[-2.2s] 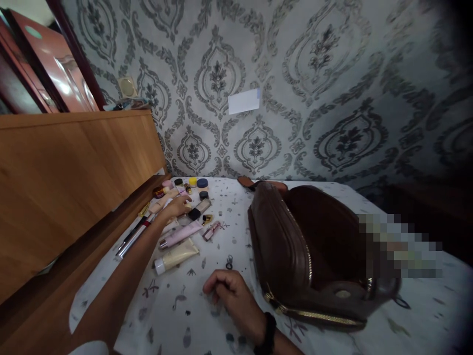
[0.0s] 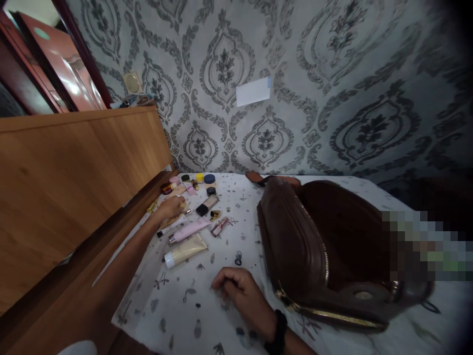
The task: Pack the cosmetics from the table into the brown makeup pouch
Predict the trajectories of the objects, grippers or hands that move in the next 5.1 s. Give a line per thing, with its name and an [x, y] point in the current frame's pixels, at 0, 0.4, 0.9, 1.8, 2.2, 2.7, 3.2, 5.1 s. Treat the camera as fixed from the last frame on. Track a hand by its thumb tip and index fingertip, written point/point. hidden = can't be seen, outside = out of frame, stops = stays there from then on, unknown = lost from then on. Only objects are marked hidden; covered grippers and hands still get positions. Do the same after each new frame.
beige foundation bottle: [210, 202] [210, 202] [209, 201] [224, 258] [227, 254] [225, 255] [233, 261] [217, 262]
black foundation bottle cap: [202, 210] [202, 210] [201, 206] [206, 252] [193, 245] [198, 247] [215, 259] hidden
right hand: [225, 285]/[213, 290] [225, 286]/[213, 291] [227, 289]/[213, 291] [238, 250]/[231, 254] [241, 249]/[233, 251] [238, 250]/[233, 256] [242, 251]/[241, 263] [242, 250]/[216, 268]

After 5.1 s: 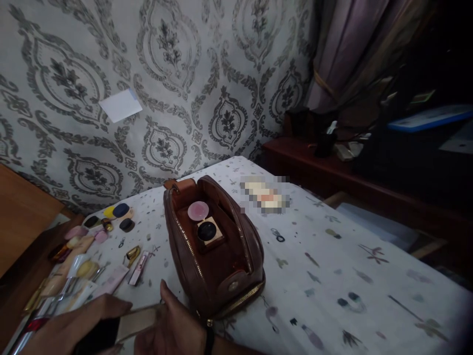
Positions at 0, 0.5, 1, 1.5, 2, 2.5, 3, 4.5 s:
black foundation bottle cap: hidden hidden hidden [220, 258] [225, 265] [224, 255] hidden [222, 240]
right hand: [166, 279]/[125, 342] [151, 296]/outside [154, 292]/[120, 348] [151, 291]/[121, 347] [145, 298]/[121, 349] [143, 306]/[122, 349] stops

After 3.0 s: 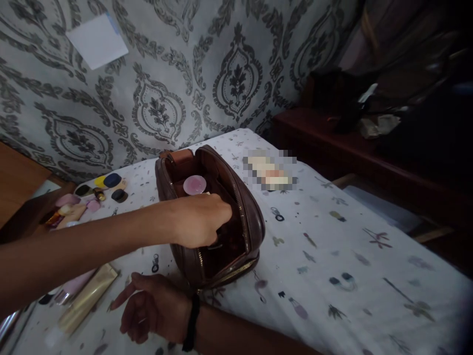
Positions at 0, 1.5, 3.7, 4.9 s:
left hand: [210, 231]/[211, 232] [212, 223]/[206, 219] [195, 226]/[198, 222] unknown
right hand: [134, 271]/[113, 310] [134, 274]/[113, 309] [128, 274]/[110, 313] [126, 280]/[110, 313]

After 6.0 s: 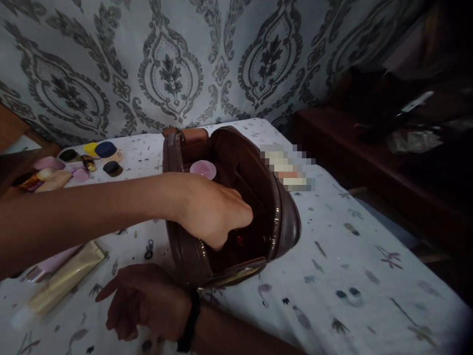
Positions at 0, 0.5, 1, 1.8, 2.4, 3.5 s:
left hand: [214, 239]/[220, 235] [221, 233]/[222, 228] [228, 221]/[221, 215] [230, 214]/[221, 207] [224, 213]/[220, 211] unknown
right hand: [120, 273]/[99, 302] [118, 277]/[99, 304] [113, 272]/[97, 306] [111, 275]/[97, 308] [116, 284]/[97, 310] [109, 287]/[96, 305]

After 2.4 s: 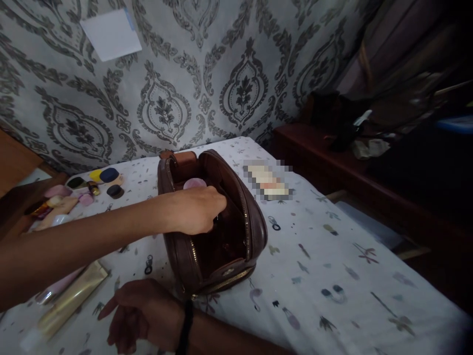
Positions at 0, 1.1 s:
black foundation bottle cap: [218, 218] [189, 226]
left hand: [209, 222]/[208, 221] [199, 163]/[196, 190]

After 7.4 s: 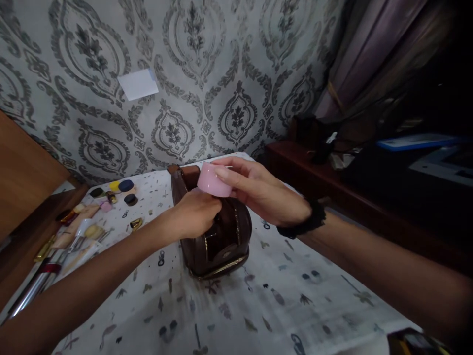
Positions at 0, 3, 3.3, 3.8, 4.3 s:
round pink jar: [214, 179] [215, 226] [215, 226] [215, 226] hidden
left hand: [212, 216]/[214, 218] [208, 239]/[216, 236] [205, 243]/[212, 238] [204, 214]/[208, 222] [205, 222]/[207, 232]

